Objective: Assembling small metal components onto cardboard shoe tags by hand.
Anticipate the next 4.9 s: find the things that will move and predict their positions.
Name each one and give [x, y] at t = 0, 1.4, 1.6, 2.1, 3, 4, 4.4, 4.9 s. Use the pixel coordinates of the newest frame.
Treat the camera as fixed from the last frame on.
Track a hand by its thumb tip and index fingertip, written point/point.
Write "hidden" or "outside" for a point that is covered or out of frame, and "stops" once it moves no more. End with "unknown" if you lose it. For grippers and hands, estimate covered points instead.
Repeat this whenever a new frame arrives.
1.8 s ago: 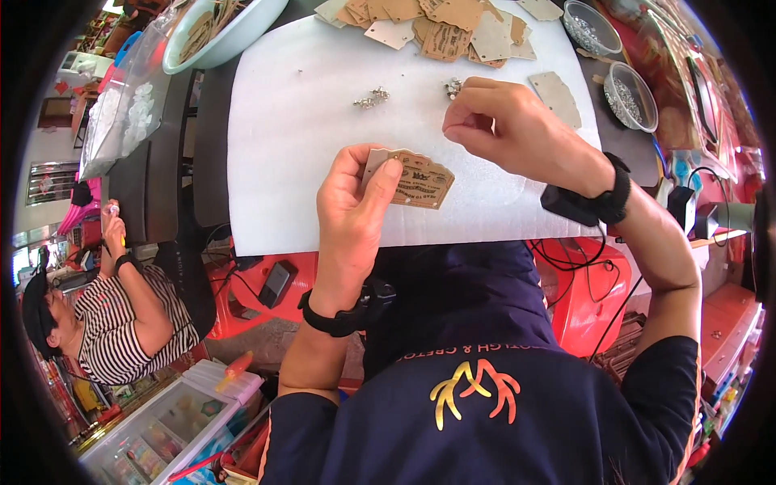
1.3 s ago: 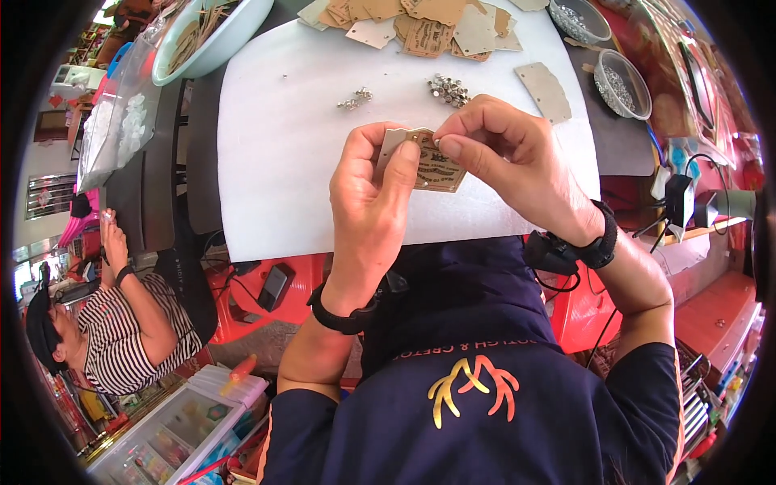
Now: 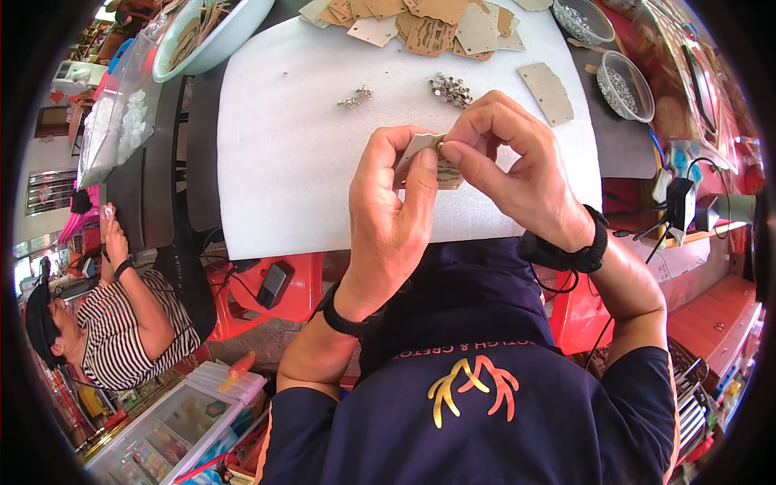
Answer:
brown printed tag with grey backing: [432, 162] [415, 155] [417, 154] [355, 179] [335, 187] [339, 183] [348, 181] [361, 173]
small silver rivet: [440, 144] [393, 127] [391, 121] [326, 157] [312, 166] [318, 159] [329, 156] [344, 142]
left hand: [430, 154]/[431, 137] [385, 136]/[382, 127] [384, 141]/[382, 127] [356, 178]/[351, 146] [341, 186]/[332, 163] [348, 179]/[342, 157] [360, 177]/[351, 151] [371, 169]/[364, 140]
right hand: [452, 155]/[460, 143] [459, 150]/[453, 154] [459, 149]/[452, 163] [398, 164]/[397, 178] [385, 83]/[395, 82] [379, 110]/[392, 107] [386, 109]/[398, 104] [394, 132]/[401, 140]

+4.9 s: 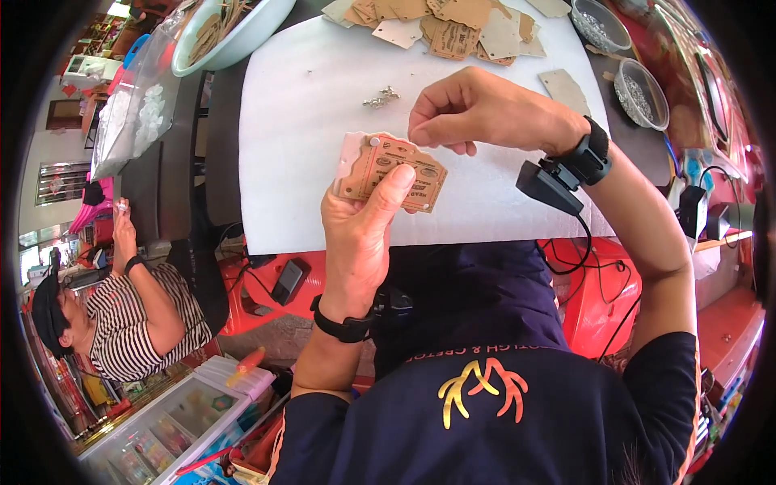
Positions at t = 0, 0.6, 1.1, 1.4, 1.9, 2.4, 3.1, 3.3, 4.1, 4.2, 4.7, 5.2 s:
brown printed tag with grey backing: [389, 172] [419, 175] [420, 172] [419, 171] [410, 168] [403, 177] [404, 178] [404, 178] [405, 165] [406, 166] [396, 162] [343, 171]
small silver rivet: [373, 141] [412, 141] [412, 140] [415, 140] [406, 147] [399, 153] [403, 151] [403, 149] [401, 135] [401, 135] [386, 132] [324, 143]
small silver rivet: hidden hidden hidden hidden hidden hidden hidden hidden [442, 152] [443, 151] [469, 141] [469, 141]
left hand: [401, 169]/[393, 140] [438, 179]/[429, 144] [437, 178]/[427, 144] [438, 173]/[427, 140] [421, 167]/[417, 143] [421, 175]/[419, 156] [420, 171]/[421, 156] [422, 171]/[422, 158] [422, 159]/[419, 140] [423, 158]/[421, 139] [407, 160]/[407, 135] [345, 165]/[337, 139]
right hand: [422, 133]/[428, 141] [457, 147]/[451, 162] [468, 163]/[452, 172] [459, 170]/[447, 162] [448, 161]/[450, 144] [482, 85]/[481, 82] [468, 88]/[477, 89] [464, 91]/[473, 89] [450, 158]/[458, 148] [453, 158]/[460, 144] [473, 133]/[474, 125] [483, 128]/[488, 124]

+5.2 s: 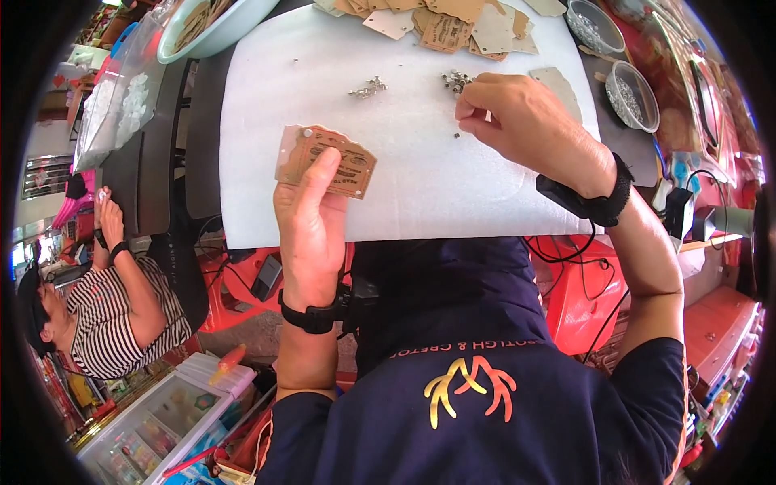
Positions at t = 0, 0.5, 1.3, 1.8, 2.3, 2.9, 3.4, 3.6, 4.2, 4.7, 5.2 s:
brown printed tag with grey backing: [325, 161] [379, 159] [396, 149] [397, 149] [398, 148] [410, 153] [388, 148] [391, 147] [383, 133] [316, 158] [321, 156]
small silver rivet: [307, 132] [376, 129] [398, 119] [405, 122] [410, 124] [423, 127] [382, 109] [385, 109] [379, 94] [296, 132] [304, 130]
small silver rivet: [456, 135] [447, 136] [431, 139] [433, 140] hidden hidden [415, 131] [419, 132] [412, 116] [330, 137] [341, 137]
left hand: [327, 155]/[320, 129] [393, 155]/[390, 130] [416, 145]/[412, 117] [419, 145]/[412, 115] [422, 152]/[418, 124] [434, 157]/[428, 127] [402, 140]/[399, 115] [405, 140]/[399, 114] [404, 145]/[402, 119] [343, 170]/[340, 153] [346, 170]/[343, 149]
right hand: [470, 122]/[475, 117] [468, 126]/[477, 123] [443, 147]/[449, 138] [443, 148]/[447, 140] [447, 148]/[441, 130] [451, 151]/[448, 146] [456, 136]/[441, 148] [448, 150]/[441, 168] [439, 148]/[434, 156] [410, 72]/[415, 72] [384, 71]/[389, 69]

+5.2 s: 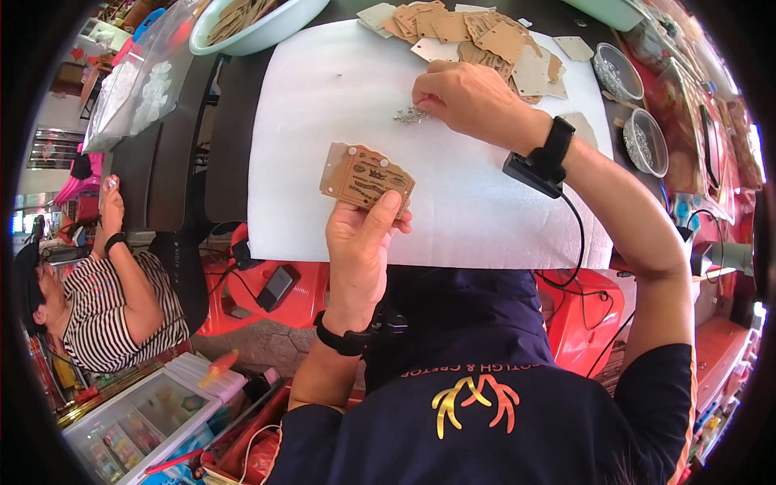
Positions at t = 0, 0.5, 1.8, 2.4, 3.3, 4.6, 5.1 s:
brown printed tag with grey backing: [366, 178] [369, 177] [401, 157] [409, 155] [409, 146] [426, 162] [427, 163]
small silver rivet: [352, 150] [355, 148] [383, 125] [389, 120] [401, 113] [424, 135] [425, 135]
small silver rivet: [384, 161] [386, 160] [419, 139] [426, 137] hidden [451, 158] [452, 156]
left hand: [391, 196]/[387, 174] [393, 195]/[390, 173] [425, 176]/[424, 159] [431, 176]/[433, 155] [441, 171]/[427, 137] [449, 189]/[439, 154] [451, 187]/[440, 151]
right hand: [427, 100]/[431, 98] [423, 90]/[425, 87] [450, 167]/[441, 186] [469, 165]/[452, 181] [470, 160]/[458, 175] [524, 127]/[524, 121] [526, 129]/[528, 126]

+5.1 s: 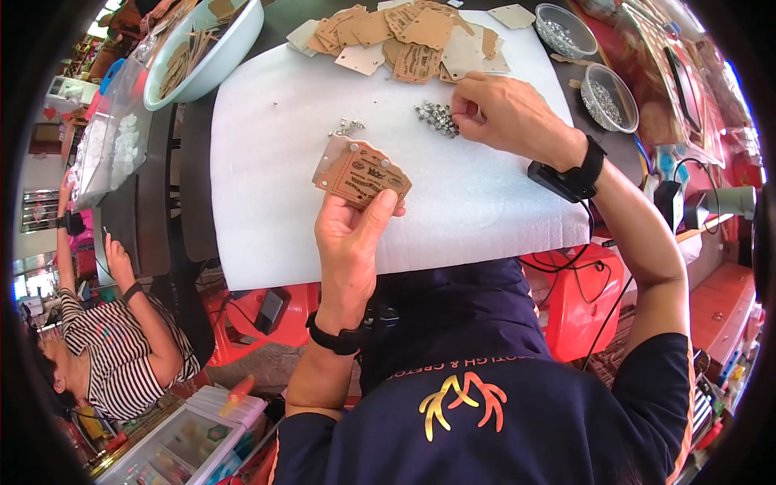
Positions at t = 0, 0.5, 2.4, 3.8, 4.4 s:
brown printed tag with grey backing: [361, 173] [361, 170] [379, 166] [380, 172] [390, 176]
small silver rivet: [354, 147] [352, 143] [373, 136] [382, 146] [388, 146]
small silver rivet: [386, 161] [383, 159] [412, 151] [419, 159] [422, 163]
left hand: [389, 193]/[375, 158] [386, 190]/[374, 159] [415, 189]/[394, 150] [417, 197]/[398, 160] [421, 204]/[405, 166]
right hand: [467, 114]/[470, 110] [495, 132]/[498, 129] [441, 196]/[444, 192] [435, 197]/[432, 180] [437, 197]/[432, 199]

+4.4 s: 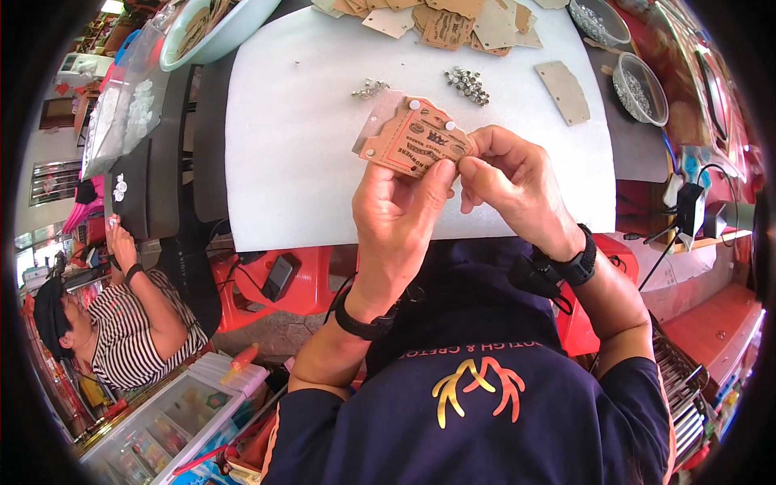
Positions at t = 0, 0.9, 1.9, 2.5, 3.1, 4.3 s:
brown printed tag with grey backing: [415, 136] [482, 182] hidden hidden hidden hidden
grey backing card with holes: [563, 92] [563, 92] [563, 92] [571, 119] [382, 164] [422, 169]
small silver rivet: [415, 104] [490, 148] hidden hidden hidden hidden
small silver rivet: [450, 125] [515, 179] hidden hidden hidden hidden
left hand: [446, 167]/[432, 126] [458, 194]/[466, 174] [422, 160]/[429, 167] [434, 168]/[446, 169] [373, 154]/[399, 130] [387, 142]/[434, 122]
right hand: [463, 161]/[457, 164] [531, 215]/[534, 215] [575, 20]/[578, 32] [573, 86]/[574, 92] [472, 51]/[465, 35] [465, 127]/[456, 120]

